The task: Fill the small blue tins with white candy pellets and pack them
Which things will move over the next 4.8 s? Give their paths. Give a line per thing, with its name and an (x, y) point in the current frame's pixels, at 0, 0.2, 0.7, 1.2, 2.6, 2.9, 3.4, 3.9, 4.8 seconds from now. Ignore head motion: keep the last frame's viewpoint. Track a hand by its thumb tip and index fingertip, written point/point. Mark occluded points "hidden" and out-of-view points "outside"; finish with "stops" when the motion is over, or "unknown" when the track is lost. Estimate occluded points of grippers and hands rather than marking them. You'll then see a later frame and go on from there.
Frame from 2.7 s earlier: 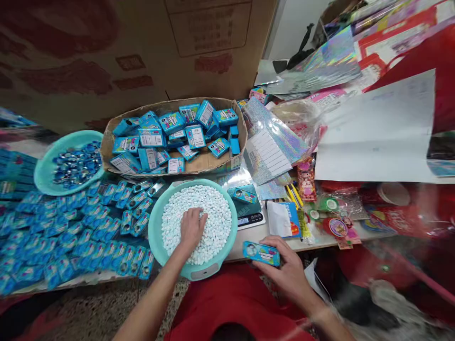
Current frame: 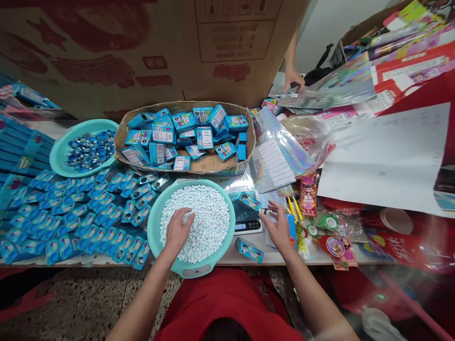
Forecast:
left hand: (193, 213)/(192, 210) (196, 213)/(196, 210) (200, 215)/(200, 212) (197, 217)/(197, 215) (239, 197)/(245, 199) (241, 192)/(247, 193) (207, 218)/(207, 216) (219, 213)/(216, 214) (250, 197)/(243, 200)
right hand: (261, 213)/(268, 201) (277, 221)/(279, 215) (278, 225)/(279, 221) (268, 222)/(268, 218) (284, 231)/(284, 227) (296, 238)/(293, 233) (293, 237)/(291, 232) (291, 237)/(290, 232) (301, 248)/(298, 242)

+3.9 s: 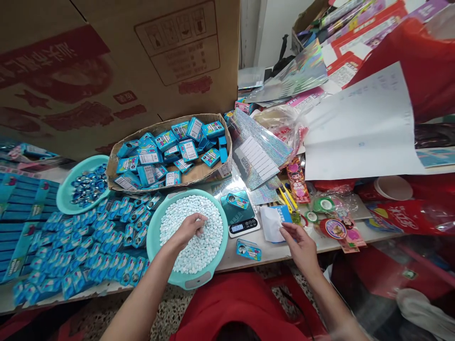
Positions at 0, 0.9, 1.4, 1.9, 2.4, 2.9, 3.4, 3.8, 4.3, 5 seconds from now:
small blue candy tin: (249, 250) (249, 250) (249, 250) (287, 237) (241, 209) stops
small blue candy tin: (237, 202) (237, 202) (237, 203) (245, 251) stops
left hand: (208, 220)/(206, 221) (233, 199)/(228, 203) (231, 206)/(230, 206) (237, 259)/(235, 261) (243, 264)/(239, 263) (205, 224)/(203, 226) (177, 219)/(180, 225) (190, 219)/(192, 223) (191, 222)/(187, 226) (230, 205)/(237, 204)
right hand: (281, 229)/(282, 224) (293, 238)/(292, 233) (254, 261)/(258, 242) (290, 242)/(293, 232) (239, 213)/(241, 201) (278, 225)/(280, 218) (263, 209)/(262, 206) (239, 218)/(246, 200) (261, 216)/(263, 207) (284, 224)/(285, 217)

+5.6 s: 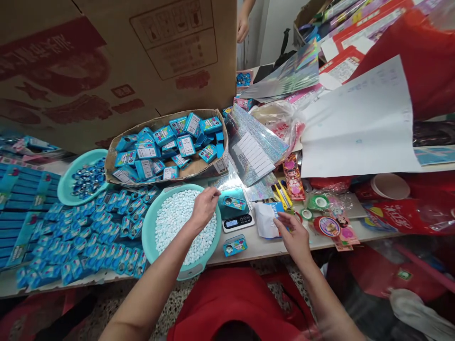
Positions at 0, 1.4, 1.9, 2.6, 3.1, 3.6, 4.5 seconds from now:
small blue candy tin: (235, 203) (202, 211) (218, 215) (258, 241) (251, 238) (242, 233) hidden
small blue candy tin: (144, 169) (144, 169) (144, 169) (144, 169) (145, 173) (166, 183) (217, 224)
left hand: (216, 196)/(221, 197) (168, 203)/(187, 199) (179, 220)/(179, 214) (175, 230)/(178, 225) (143, 174)/(135, 165) (151, 189)/(147, 180) (183, 212)/(181, 216)
right hand: (275, 220)/(277, 214) (195, 220)/(199, 209) (208, 224)/(212, 212) (253, 247)/(259, 237) unknown

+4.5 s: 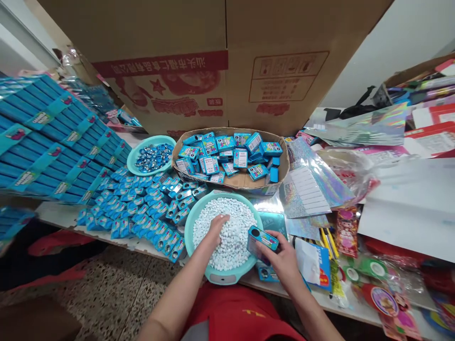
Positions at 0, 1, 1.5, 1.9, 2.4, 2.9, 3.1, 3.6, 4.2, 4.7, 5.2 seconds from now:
small blue candy tin: (263, 242) (240, 237) (239, 234) (238, 232) (238, 231) (246, 234) (245, 235) (235, 236) (236, 231) (234, 232) (235, 235)
left hand: (231, 216)/(226, 218) (226, 203)/(226, 210) (227, 201)/(228, 210) (226, 199)/(229, 208) (214, 198)/(220, 211) (236, 220)/(233, 217) (233, 218)/(228, 220) (221, 207)/(219, 208) (222, 203)/(223, 209) (219, 199)/(224, 211) (212, 196)/(215, 210)
right hand: (259, 243)/(264, 235) (234, 239)/(236, 229) (232, 236)/(235, 225) (233, 235)/(234, 224) (232, 236)/(236, 224) (241, 239)/(246, 227) (242, 240)/(247, 230) (233, 239)/(234, 229) (233, 236)/(235, 226) (231, 236)/(232, 226) (231, 240)/(234, 227)

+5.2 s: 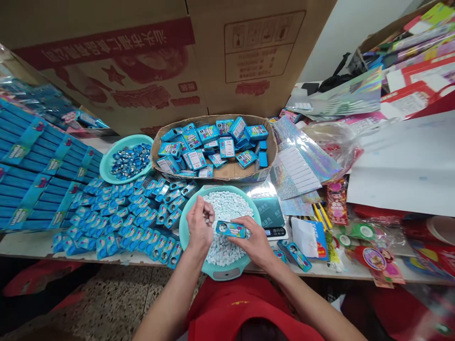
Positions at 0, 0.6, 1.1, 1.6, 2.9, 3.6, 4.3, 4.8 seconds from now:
small blue candy tin: (232, 230) (276, 210) stops
small blue candy tin: (194, 159) (197, 158) (218, 191) (258, 257) (228, 232) (228, 232) (231, 230) (238, 233)
left hand: (200, 194)/(207, 209) (204, 165)/(199, 151) unknown
right hand: (228, 236)/(230, 222) (273, 211)/(279, 204) (281, 235)/(282, 222) (251, 257)/(247, 243) (226, 237)/(228, 227) (227, 234)/(228, 224) (228, 236)/(229, 225) (236, 240)/(239, 227)

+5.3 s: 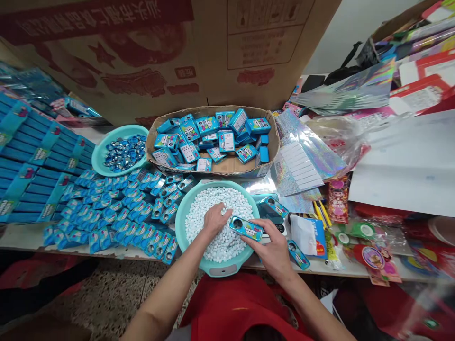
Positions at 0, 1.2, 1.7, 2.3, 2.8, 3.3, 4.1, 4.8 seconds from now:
small blue candy tin: (246, 228) (233, 227) (231, 224) (229, 230) (225, 232) (238, 247) (307, 283) (335, 280)
left hand: (232, 209)/(227, 209) (211, 196)/(215, 203) (211, 194)/(218, 204) (206, 198)/(213, 209) (206, 200)/(210, 213) (204, 201)/(207, 207) (231, 216)/(228, 215) (220, 205)/(218, 207)
right hand: (245, 233)/(249, 222) (229, 230)/(231, 220) (228, 230)/(230, 220) (227, 233)/(228, 224) (221, 235)/(222, 225) (235, 256)/(239, 240) (304, 290)/(309, 277) (332, 286)/(335, 275)

